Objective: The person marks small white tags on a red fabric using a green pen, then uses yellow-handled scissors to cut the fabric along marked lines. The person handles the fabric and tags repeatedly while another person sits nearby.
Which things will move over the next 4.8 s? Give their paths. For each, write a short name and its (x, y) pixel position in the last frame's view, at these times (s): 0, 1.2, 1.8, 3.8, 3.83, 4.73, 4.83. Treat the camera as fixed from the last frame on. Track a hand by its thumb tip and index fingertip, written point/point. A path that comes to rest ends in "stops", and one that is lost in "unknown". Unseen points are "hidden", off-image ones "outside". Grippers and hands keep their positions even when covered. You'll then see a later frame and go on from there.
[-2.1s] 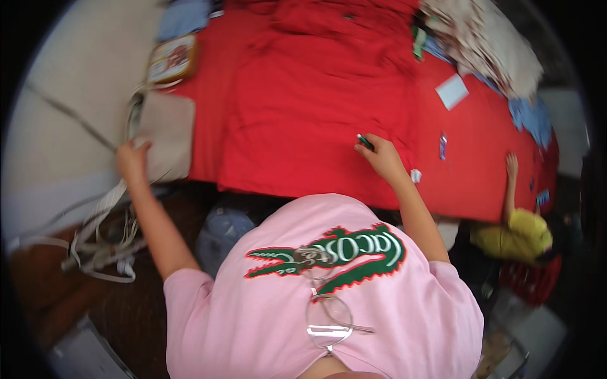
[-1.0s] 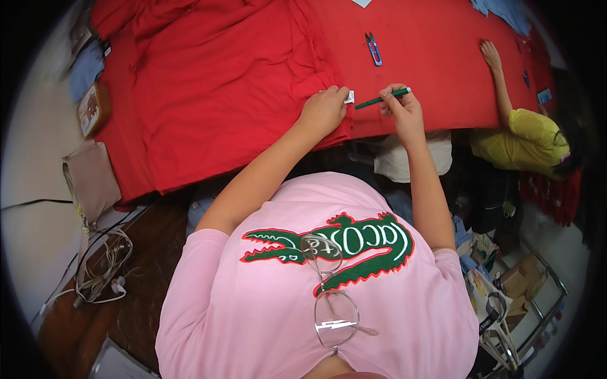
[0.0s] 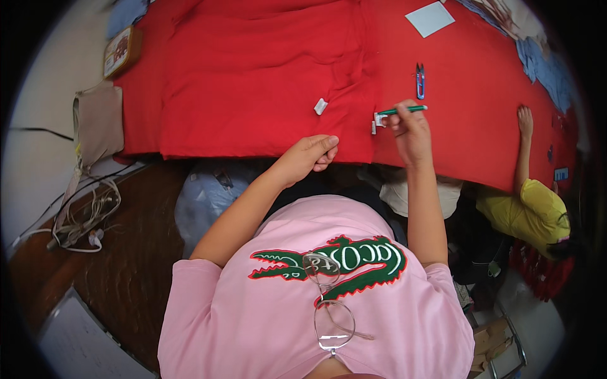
green marker pen: (404, 110) (351, 100) (340, 106) (334, 92) (334, 92) (394, 126) (399, 125)
left hand: (335, 138)/(332, 158) (317, 103)/(321, 103) (315, 102)/(321, 103) (306, 92)/(312, 94) (306, 92)/(312, 93) (298, 92)/(301, 91) (306, 95)/(306, 91)
right hand: (402, 103)/(399, 108) (331, 100)/(334, 96) (324, 105)/(328, 103) (317, 91)/(319, 90) (317, 91)/(318, 90) (380, 121)/(386, 115) (380, 117)/(387, 113)

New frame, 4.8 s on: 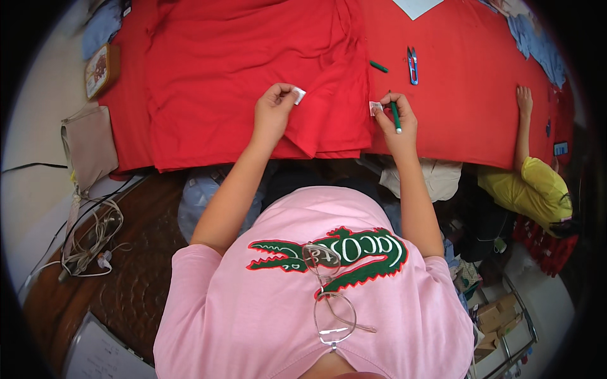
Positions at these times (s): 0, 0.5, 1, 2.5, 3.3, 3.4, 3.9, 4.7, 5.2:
green marker pen: (396, 115) (390, 96) (333, 74) (416, 113) (354, 76) (352, 69) (349, 51) (375, 61) (391, 114)
stack of red shirts with white tags: (256, 76) (249, 77) (243, 76) (251, 70) (251, 71) (248, 74) (250, 70) (252, 69) (256, 66)
left hand: (296, 91)/(296, 87) (311, 112)/(309, 104) (292, 91)/(283, 81) (328, 101)/(327, 81) (333, 90)/(318, 71) (324, 82)/(308, 67) (317, 64)/(322, 64) (309, 62)/(316, 62) (347, 152)/(363, 137)
right hand: (375, 108)/(382, 103) (363, 88)/(371, 82) (316, 65)/(305, 60) (405, 99)/(403, 94) (336, 79)/(340, 66) (335, 68)/(336, 58) (337, 42)/(327, 36) (355, 54)/(353, 52) (381, 114)/(385, 103)

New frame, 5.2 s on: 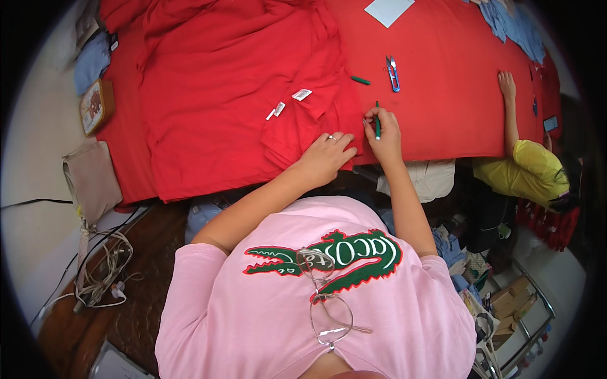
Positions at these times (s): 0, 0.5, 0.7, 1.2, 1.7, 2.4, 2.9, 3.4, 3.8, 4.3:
green marker pen: (377, 123) (356, 106) (313, 100) (304, 104) (296, 112) (382, 118) (343, 105) (375, 88) (335, 100) (311, 104)
left hand: (340, 166)/(353, 149) (273, 146)/(268, 142) (280, 143)/(277, 126) (280, 121)/(278, 112) (276, 124)/(272, 110) (331, 140)/(320, 129) (320, 132)/(307, 118) (334, 124)/(323, 115) (292, 113)/(289, 115) (285, 111)/(283, 116)
right hand: (368, 125)/(371, 114) (339, 102)/(336, 93) (302, 96)/(289, 90) (287, 108)/(287, 109) (284, 117)/(288, 116) (368, 114)/(367, 107) (337, 104)/(330, 100) (367, 84)/(362, 78) (317, 102)/(317, 97) (297, 107)/(300, 106)

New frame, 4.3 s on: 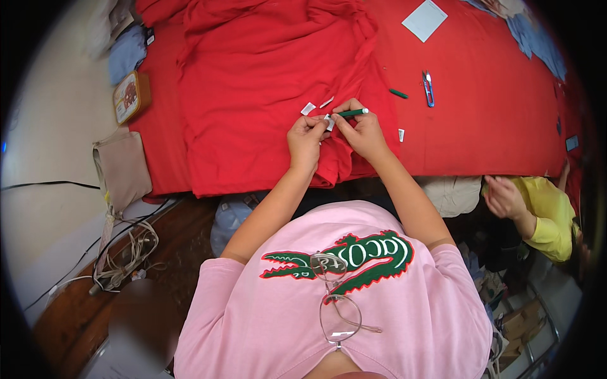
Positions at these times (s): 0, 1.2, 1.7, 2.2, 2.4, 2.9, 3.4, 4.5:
green marker pen: (350, 114) (384, 117) (342, 113) (344, 102) (342, 102) (412, 129) (390, 131) (389, 114)
stack of red shirts with white tags: (282, 97) (272, 73) (273, 83) (274, 86) (275, 87) (278, 95) (280, 95) (276, 98)
left hand: (324, 119)/(322, 123) (324, 145)/(318, 141) (324, 113)/(327, 107) (316, 106)/(326, 105) (316, 106)/(327, 105) (341, 118)/(332, 97) (360, 134)/(360, 120) (335, 116)/(343, 119)
right hand: (337, 115)/(340, 115) (366, 119)/(373, 111) (331, 110)/(328, 102) (329, 103)/(330, 101) (327, 103)/(329, 102) (396, 124)/(400, 115) (369, 129)/(377, 120) (368, 110)/(365, 108)

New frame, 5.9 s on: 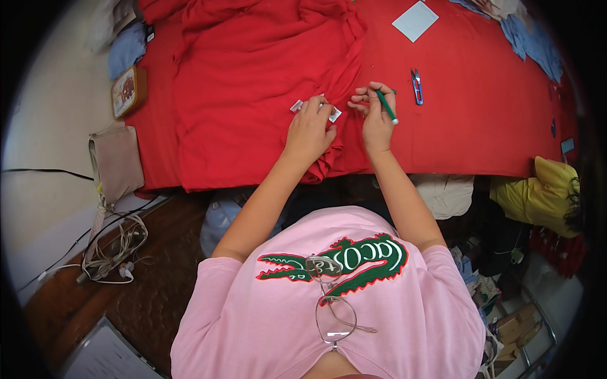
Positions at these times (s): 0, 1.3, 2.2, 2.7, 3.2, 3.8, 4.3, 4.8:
green marker pen: (385, 104) (395, 120) (381, 136) (372, 135) (365, 117) (370, 115) (356, 111) (349, 117)
left hand: (334, 128)/(332, 111) (307, 94)/(298, 94) (273, 84)/(280, 83) (306, 108)/(314, 109) (323, 137)/(319, 110) (333, 139)/(330, 121) (320, 121)/(320, 118) (316, 118)/(319, 117)
right hand: (370, 91)/(369, 84) (383, 112)/(384, 105) (366, 129)/(376, 127) (345, 128)/(356, 125) (350, 104)/(351, 98) (360, 104)/(344, 101) (338, 110)/(335, 109) (335, 117)/(336, 113)

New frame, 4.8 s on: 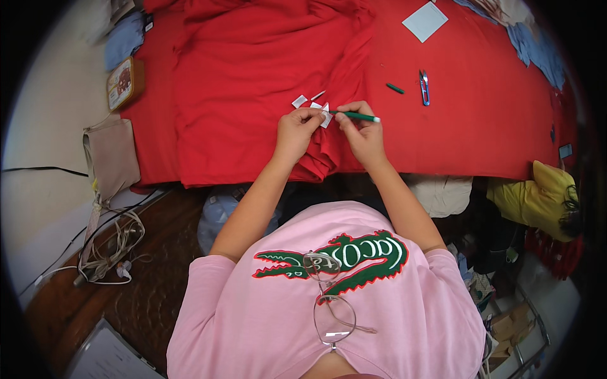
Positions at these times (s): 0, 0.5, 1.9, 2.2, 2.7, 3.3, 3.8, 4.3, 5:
green marker pen: (357, 116) (383, 139) (353, 118) (419, 112) (436, 129) (415, 116) (398, 127) (390, 103) (404, 62)
green pen cap: (395, 88) (395, 88) (395, 88) (395, 88) (401, 91) (390, 121) (384, 138) (398, 111) (412, 83)
stack of red shirts with white tags: (270, 90) (270, 89) (271, 97) (270, 94) (273, 74) stops
left hand: (322, 115)/(324, 114) (321, 114)/(323, 114) (325, 114)/(328, 113) (358, 136)/(362, 132) (393, 95)/(395, 88) (386, 124)/(387, 116) (379, 143)/(378, 137) (392, 118)/(384, 119) (262, 100)/(252, 81)
right hand: (343, 114)/(344, 111) (377, 139)/(381, 131) (340, 116)/(337, 112) (405, 107)/(410, 104) (435, 126)/(432, 118) (413, 118)/(412, 116) (392, 129)/(395, 133) (423, 102)/(426, 95) (430, 104)/(432, 90)

